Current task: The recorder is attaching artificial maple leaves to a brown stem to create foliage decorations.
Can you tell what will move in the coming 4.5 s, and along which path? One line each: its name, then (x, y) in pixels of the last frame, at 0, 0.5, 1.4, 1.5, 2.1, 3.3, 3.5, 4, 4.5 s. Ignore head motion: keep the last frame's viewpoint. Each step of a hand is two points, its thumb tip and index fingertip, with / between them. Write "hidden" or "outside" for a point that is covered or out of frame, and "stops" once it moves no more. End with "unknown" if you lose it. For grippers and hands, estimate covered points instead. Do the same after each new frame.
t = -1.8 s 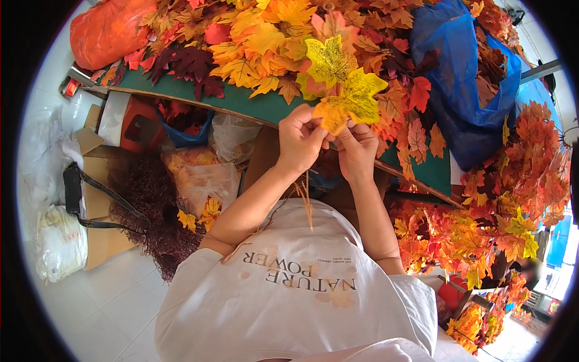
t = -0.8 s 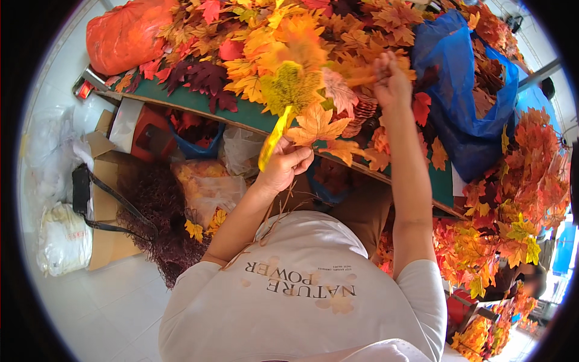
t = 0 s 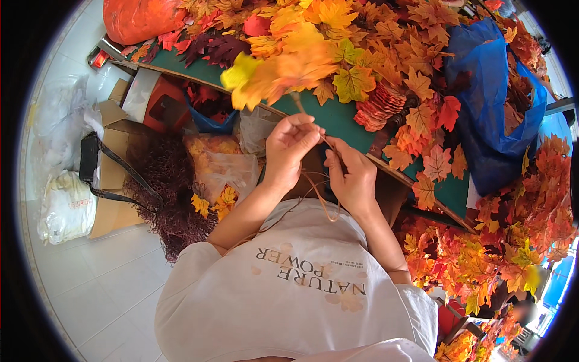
brown stem with maple leaves: (317, 134) (286, 136) (261, 127) (264, 130) (291, 124) (363, 153) stops
orange maple leaf sprig: (294, 68) (256, 121) (218, 114) (219, 114) (245, 95) (370, 97) (369, 93) (355, 68) (369, 71)
golden orange maple leaf: hidden hidden (397, 48) (408, 22) (374, 56) hidden hidden hidden hidden
orange and pink leaf sprig: hidden hidden hidden hidden hidden (400, 134) (403, 131) (398, 138) (388, 133)
left hand: (312, 129)/(309, 116) (294, 138)/(296, 138) (270, 137)/(274, 134) (271, 139)/(275, 136) (299, 136)/(309, 132) (357, 172)/(375, 149) (351, 161)/(361, 148) (359, 150)/(360, 129) (363, 155)/(357, 124)
right hand: (329, 156)/(329, 141) (314, 168)/(309, 151) (403, 63)/(411, 68) (408, 38)/(414, 40) (432, 94)/(428, 87) (375, 134)/(378, 131) (379, 132)/(382, 129) (385, 148)/(389, 142) (377, 150)/(379, 144)

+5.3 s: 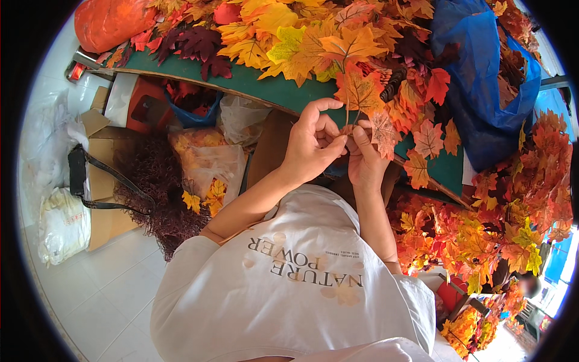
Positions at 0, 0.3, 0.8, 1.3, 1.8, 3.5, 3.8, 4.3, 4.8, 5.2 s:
brown stem with maple leaves: (346, 129) (347, 131) (338, 125) (214, 139) (228, 141) (263, 112) (285, 115) (297, 117) stops
orange maple leaf sprig: (351, 47) (360, 47) (356, 38) (160, 122) hidden hidden hidden hidden hidden hidden
orange and pink leaf sprig: (371, 112) (367, 110) (364, 115) (223, 155) (204, 126) (231, 84) (226, 100) (233, 99) (232, 98) (263, 74)
yellow maple leaf sprig: hidden hidden hidden hidden outside (318, 43) (302, 75) (315, 80) (316, 80) (318, 85)
left hand: (344, 139)/(337, 105) (345, 140)/(340, 106) (336, 134)/(332, 110) (242, 146)/(233, 131) (230, 141)/(228, 132) (266, 118)/(262, 105) (289, 113)/(286, 100) (303, 114)/(300, 102) stops
right hand: (359, 129)/(363, 122) (360, 131)/(362, 123) (345, 130)/(348, 124) (265, 143)/(251, 129) (303, 10)/(302, 5) (323, 45)/(318, 42) (308, 94)/(307, 91) (316, 100)/(312, 102) (317, 101)/(313, 101) (309, 107)/(311, 106)

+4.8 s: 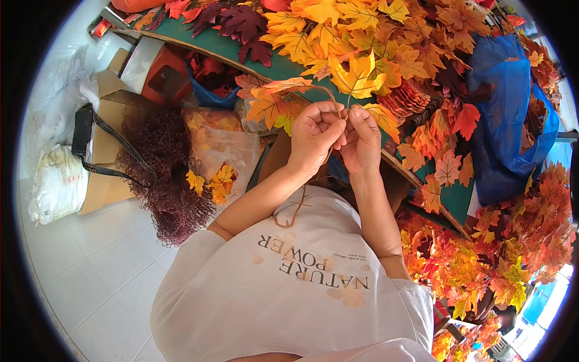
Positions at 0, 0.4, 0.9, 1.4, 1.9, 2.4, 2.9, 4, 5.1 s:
brown stem with maple leaves: (337, 119) (335, 123) (310, 120) (311, 142) (298, 142) (305, 148) (306, 148) (304, 151) (307, 154)
orange and pink leaf sprig: (273, 88) (310, 71) hidden hidden hidden hidden hidden hidden hidden
yellow maple leaf sprig: (362, 91) (362, 96) (318, 78) (306, 106) (290, 107) (299, 115) (300, 116) (303, 116) (309, 104)
light orange maple leaf sprig: (467, 169) (467, 169) (467, 169) (467, 169) (467, 169) (467, 169) (458, 181) (464, 190) (500, 185)
left hand: (344, 121)/(342, 108) (340, 120)/(340, 104) (304, 104)/(300, 97) (305, 137)/(309, 132) (300, 137)/(301, 135) (307, 146)/(309, 144) (308, 148)/(309, 145) (307, 154)/(308, 147) (312, 156)/(313, 150)
right hand: (357, 111)/(353, 110) (349, 115)/(351, 114) (319, 139)/(322, 119) (319, 156)/(319, 130) (452, 187)/(463, 181) (462, 165)/(465, 163) (463, 173)/(463, 161) (470, 189)/(475, 188) (486, 206)/(491, 200)

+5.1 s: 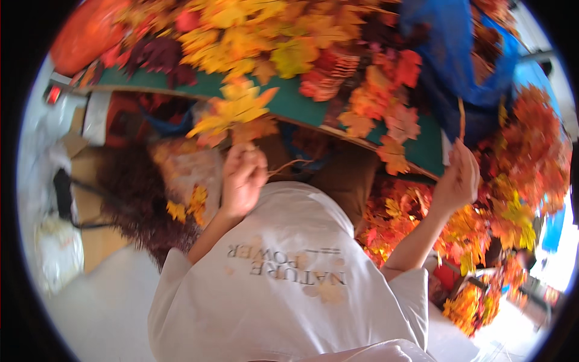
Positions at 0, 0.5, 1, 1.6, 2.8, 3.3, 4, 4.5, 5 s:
brown stem with maple leaves: (246, 154) (263, 141) (270, 140) (269, 147) (264, 141) (265, 140) (266, 141) (261, 150) (264, 151)
orange and pink leaf sprig: hidden (223, 132) (235, 134) (236, 133) (229, 127) (229, 124) (230, 124) (231, 133) (237, 131)
yellow maple leaf sprig: (233, 107) (245, 97) (250, 100) (261, 97) (255, 94) (259, 93) (254, 93) (241, 115) (243, 110)
light orange maple leaf sprig: (461, 122) (277, 115) (281, 114) (272, 119) (265, 124) (269, 122) (271, 134) (253, 149) (262, 145)
left hand: (251, 155)/(251, 149) (267, 145)/(268, 139) (273, 144)/(272, 138) (266, 151)/(266, 138) (258, 149)/(260, 129) (259, 148)/(263, 130) (262, 152)/(266, 134) (260, 161)/(265, 149) (257, 159)/(264, 147)
right hand: (455, 150)/(458, 142) (285, 143)/(279, 133) (287, 141)/(285, 129) (279, 146)/(282, 138) (277, 139)/(278, 131) (277, 137)/(279, 130) (272, 149)/(279, 135) (263, 158)/(262, 142) (265, 158)/(265, 150)

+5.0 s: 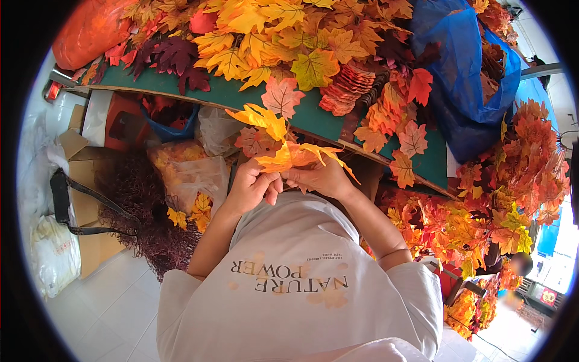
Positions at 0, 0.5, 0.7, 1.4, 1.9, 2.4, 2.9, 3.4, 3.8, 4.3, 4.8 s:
brown stem with maple leaves: (282, 163) (288, 156) (288, 162) (263, 155) (268, 179) (260, 183) (310, 173) (332, 161) (329, 159) (326, 159) (303, 161)
yellow maple leaf sprig: (262, 120) (265, 113) (267, 118) (255, 66) (315, 120) (332, 150) (343, 169) (357, 177) hidden hidden hidden
light orange maple leaf sprig: (285, 158) (297, 157) (295, 156) (283, 114) (297, 159) hidden hidden hidden hidden hidden hidden
pink and orange leaf sprig: (407, 153) (407, 153) (407, 153) (407, 153) (407, 153) (407, 153) (400, 149) (378, 156) (366, 148) (359, 151) (338, 163)
left hand: (275, 171)/(282, 159) (278, 165)/(286, 155) (279, 163)/(284, 161) (242, 158)/(243, 137) (277, 189)/(276, 181) (246, 187)/(248, 182) (308, 170)/(306, 170) (335, 164)/(333, 163) (336, 160)/(333, 156) (335, 159)/(333, 154) (315, 161)/(315, 154)
right hand: (285, 171)/(284, 162) (290, 163)/(288, 166) (290, 168)/(288, 165) (282, 176)/(270, 161) (281, 194)/(285, 159) (278, 183)/(262, 168) (414, 151)/(420, 148) (390, 167)/(395, 164) (353, 157)/(354, 150) (348, 157)/(353, 147) (330, 168)/(332, 155)

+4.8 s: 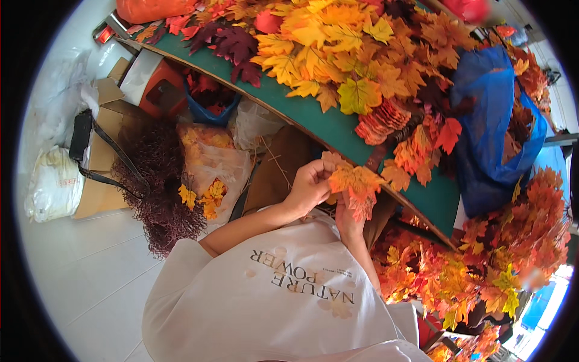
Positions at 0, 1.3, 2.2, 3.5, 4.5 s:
brown stem with maple leaves: (326, 176) (311, 185) (316, 181) (334, 166) (330, 167)
pink and orange leaf sprig: (356, 187) (325, 174) (331, 170) (313, 147) (299, 142)
left hand: (337, 179)/(338, 173) (301, 186)/(308, 186) (310, 187)/(322, 180) (338, 180)/(340, 163) (340, 179)/(339, 156)
right hand: (348, 190)/(353, 178) (438, 92)/(440, 93) (439, 94)/(442, 91) (361, 178)/(366, 171) (352, 173)/(351, 170)

